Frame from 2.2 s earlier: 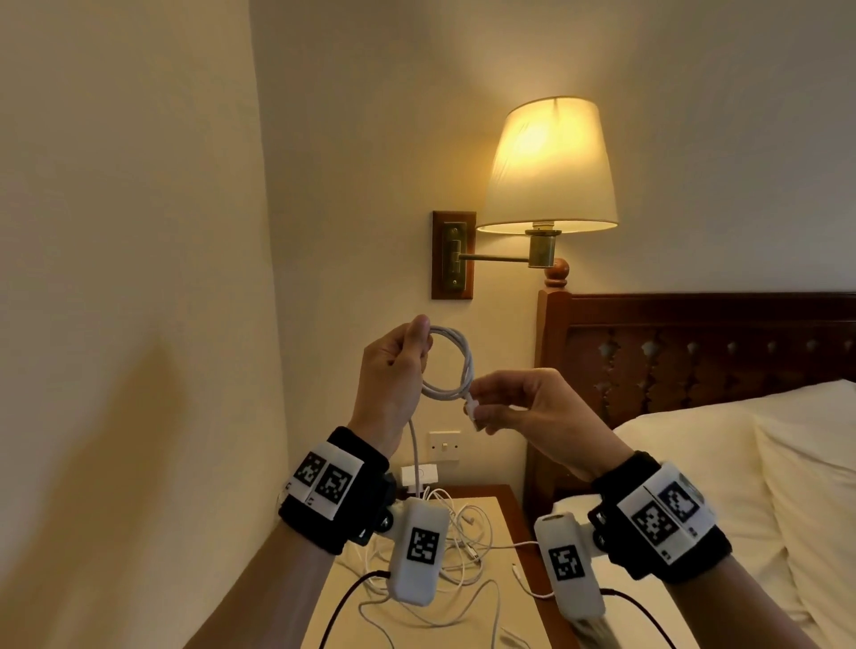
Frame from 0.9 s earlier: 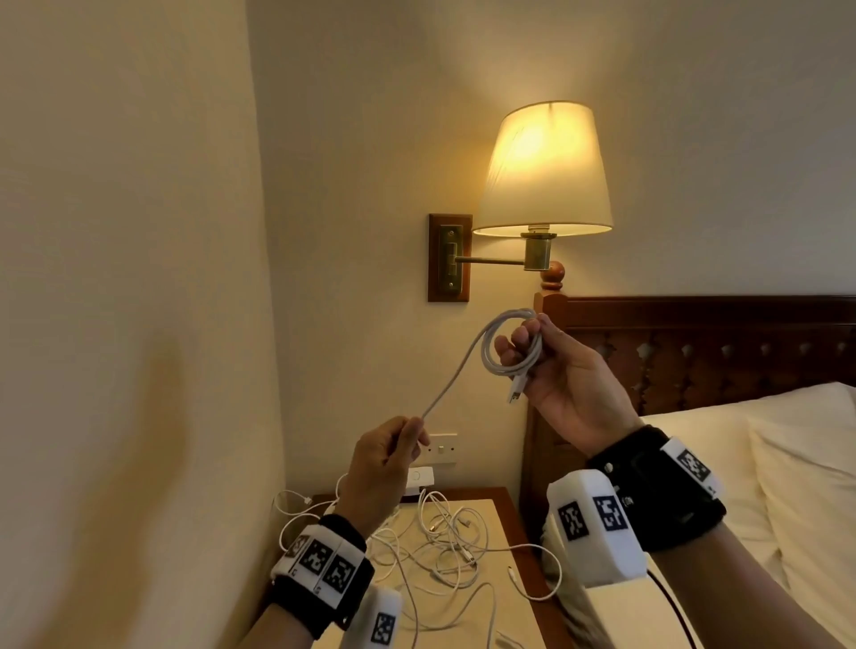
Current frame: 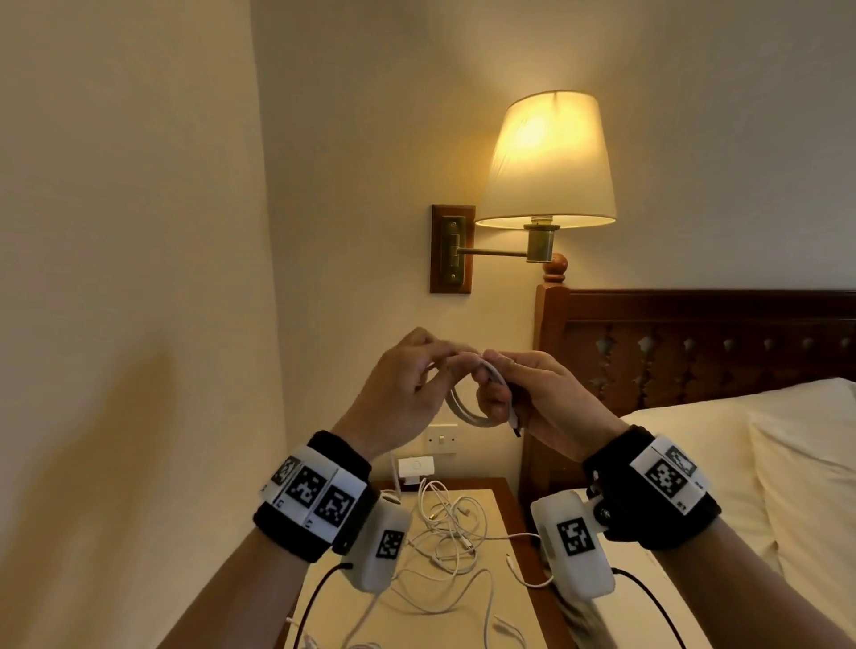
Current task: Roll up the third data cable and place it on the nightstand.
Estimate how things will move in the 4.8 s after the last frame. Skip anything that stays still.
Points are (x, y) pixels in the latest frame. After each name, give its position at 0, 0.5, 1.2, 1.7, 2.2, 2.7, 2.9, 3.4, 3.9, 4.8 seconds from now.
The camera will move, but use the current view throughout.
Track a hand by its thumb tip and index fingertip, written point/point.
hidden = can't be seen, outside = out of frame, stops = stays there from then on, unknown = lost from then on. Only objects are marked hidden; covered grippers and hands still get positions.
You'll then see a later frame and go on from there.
white data cable (third): (479, 395) (484, 378) (483, 386) (472, 426) (486, 379) (484, 359) (485, 363) (483, 382) (510, 362) (475, 412)
left hand: (475, 356)/(478, 348) (434, 365)/(447, 384) (480, 410)/(468, 421) (460, 392)/(428, 400) (407, 441)/(413, 462) (422, 427)/(415, 444) (404, 437)/(394, 446) (427, 390)/(437, 392) (409, 437)/(414, 460) (458, 376)/(467, 396)
right hand: (491, 349)/(472, 380) (508, 340)/(498, 352) (479, 359)/(463, 384) (474, 383)/(460, 413) (510, 343)/(499, 357) (513, 332)/(502, 339) (511, 336)/(502, 344) (502, 349)/(490, 363) (531, 327)/(515, 337) (478, 363)/(480, 398)

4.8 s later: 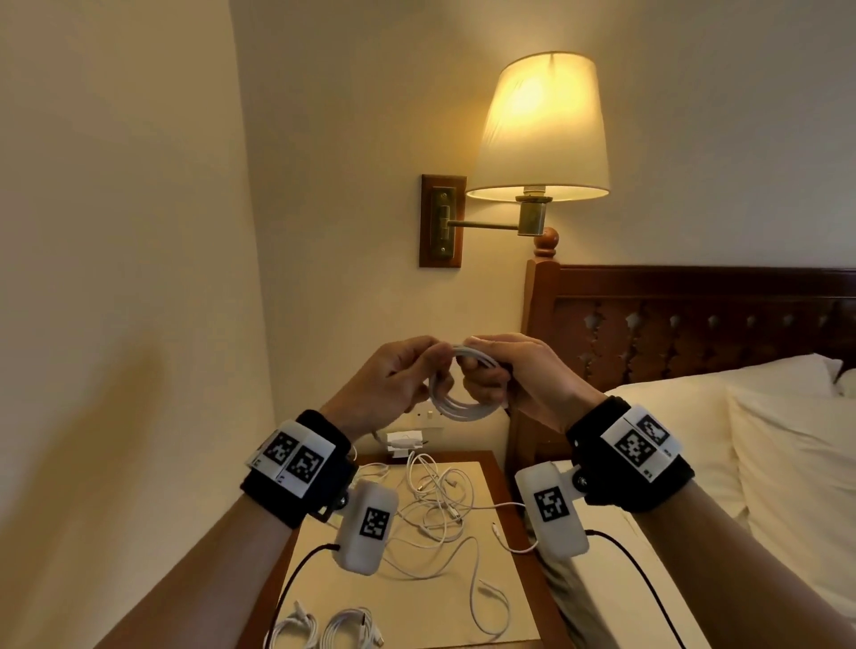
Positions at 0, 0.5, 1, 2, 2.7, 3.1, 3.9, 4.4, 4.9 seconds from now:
white data cable (third): (464, 383) (475, 360) (460, 366) (452, 361) (465, 321) (457, 323) (444, 353) (442, 377) (432, 355)
left hand: (448, 346)/(456, 367) (423, 354)/(432, 366) (428, 403)/(430, 413) (433, 361)/(447, 362) (438, 369)/(437, 402) (432, 408)/(426, 457) (409, 320)/(436, 341) (446, 315)/(440, 359) (420, 309)/(413, 350)
right hand: (468, 333)/(469, 369) (480, 309)/(483, 342) (474, 316)/(482, 346) (466, 312)/(467, 346) (452, 275)/(461, 301) (446, 268)/(456, 297) (447, 294)/(441, 331) (448, 303)/(428, 339) (462, 365)/(449, 334)

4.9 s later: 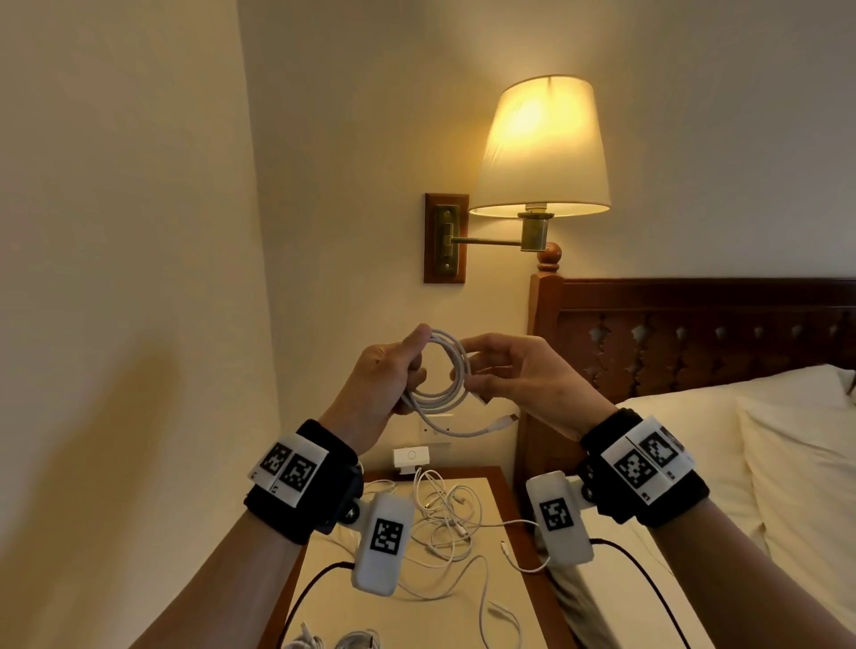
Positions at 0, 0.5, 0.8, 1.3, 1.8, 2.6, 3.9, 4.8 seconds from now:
white data cable (third): (437, 373) (437, 373) (429, 353) (434, 352) (439, 364) (448, 380) (442, 398) (441, 432)
left hand: (425, 328)/(418, 368) (422, 329)/(416, 372) (400, 316)/(407, 362) (396, 321)/(408, 365) (403, 332)/(414, 373) (424, 334)/(432, 380) (425, 373)/(439, 398) (442, 400)/(436, 434)
right hand: (467, 383)/(453, 351) (488, 366)/(482, 352) (478, 376)/(477, 380) (446, 401)/(438, 397) (456, 373)/(445, 357) (449, 368)/(452, 337) (472, 364)/(470, 361) (455, 401)/(456, 390)

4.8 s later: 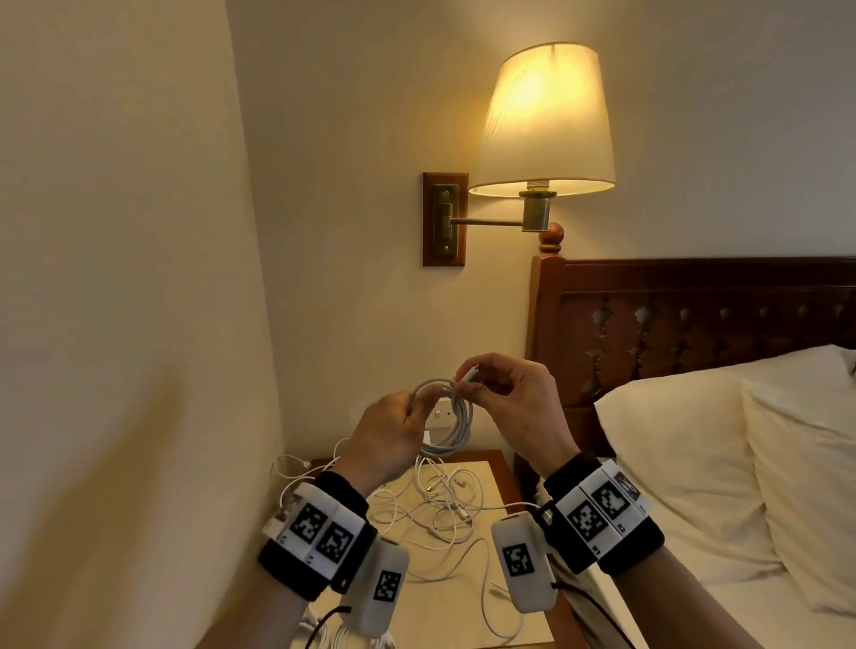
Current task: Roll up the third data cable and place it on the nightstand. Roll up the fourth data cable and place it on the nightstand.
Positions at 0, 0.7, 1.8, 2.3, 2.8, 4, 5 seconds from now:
white data cable (third): (441, 418) (440, 453) (426, 618) (424, 637) (424, 645) (424, 645) hidden
white data cable (fourth): (425, 579) (425, 579) (425, 579) (425, 579) hidden hidden (430, 285)
left hand: (441, 384)/(436, 419) (397, 419)/(439, 444) (420, 628)/outside (426, 640)/outside unknown
right hand: (455, 385)/(457, 375) (460, 447)/(465, 417) outside outside unknown

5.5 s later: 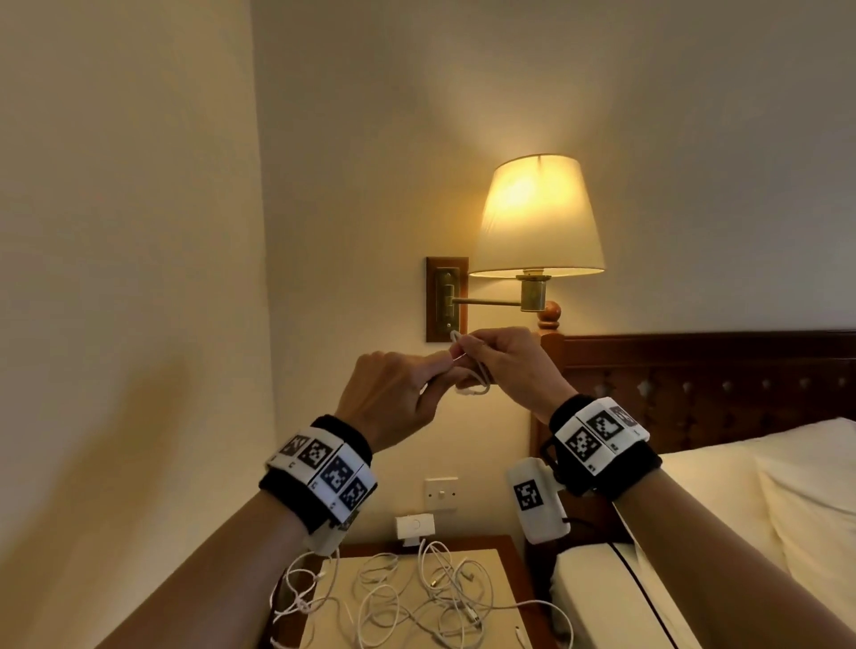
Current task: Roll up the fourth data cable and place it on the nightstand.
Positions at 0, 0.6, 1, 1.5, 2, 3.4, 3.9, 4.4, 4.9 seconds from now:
white data cable (fourth): (469, 365) (453, 373) (492, 350) (494, 359) (466, 367) (501, 347) (466, 374) (490, 364) (493, 374)
left hand: (460, 371)/(453, 374) (459, 325)/(454, 352) (399, 383)/(394, 413) (493, 386)/(478, 406) (468, 319)/(453, 324) (507, 317)/(474, 312) (468, 311)/(482, 354) (420, 391)/(416, 424) (488, 422)/(473, 430)
right hand: (466, 336)/(449, 354) (477, 327)/(463, 345) (531, 320)/(527, 332) (495, 328)/(473, 349) (478, 323)/(463, 349) (506, 303)/(482, 333) (486, 324)/(472, 348) (525, 323)/(518, 335) (488, 337)/(472, 364)

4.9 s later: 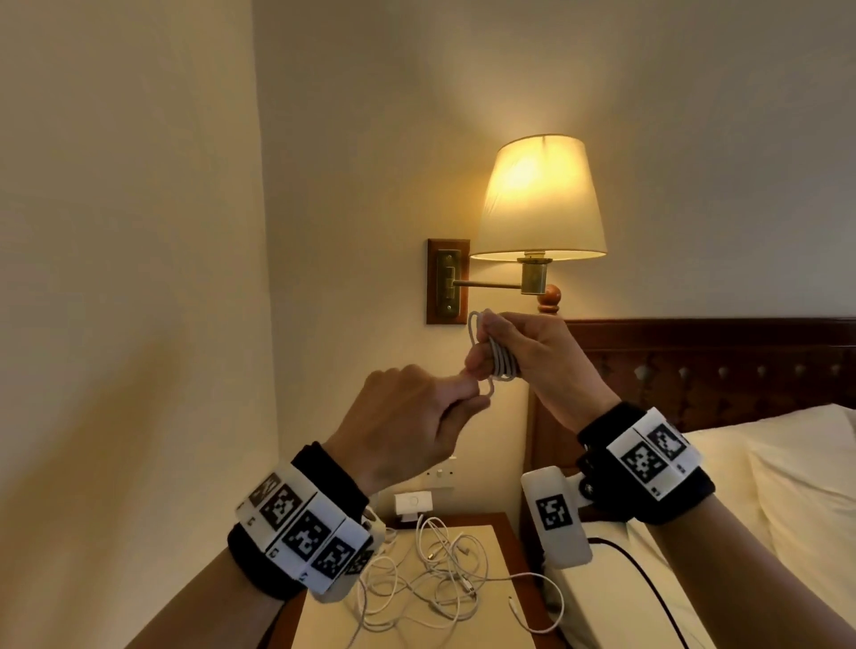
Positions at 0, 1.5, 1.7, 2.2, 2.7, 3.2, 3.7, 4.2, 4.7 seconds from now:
white data cable (fourth): (494, 352) (446, 403) (446, 408) (447, 403) (439, 400) (448, 398) (446, 398) (442, 402) (453, 403)
left hand: (488, 397)/(473, 406) (437, 366)/(440, 405) (438, 374)/(440, 416) (424, 360)/(425, 403) (412, 358)/(420, 398) (428, 352)/(430, 396) (426, 348)/(427, 396) (431, 354)/(431, 403) (434, 374)/(447, 403)
right hand: (490, 315)/(473, 342) (474, 391)/(471, 394) (474, 381)/(473, 378) (450, 402)/(467, 400) (447, 442)/(456, 390) (457, 408)/(446, 409) (454, 424)/(443, 413) (468, 382)/(436, 413) (487, 382)/(461, 387)

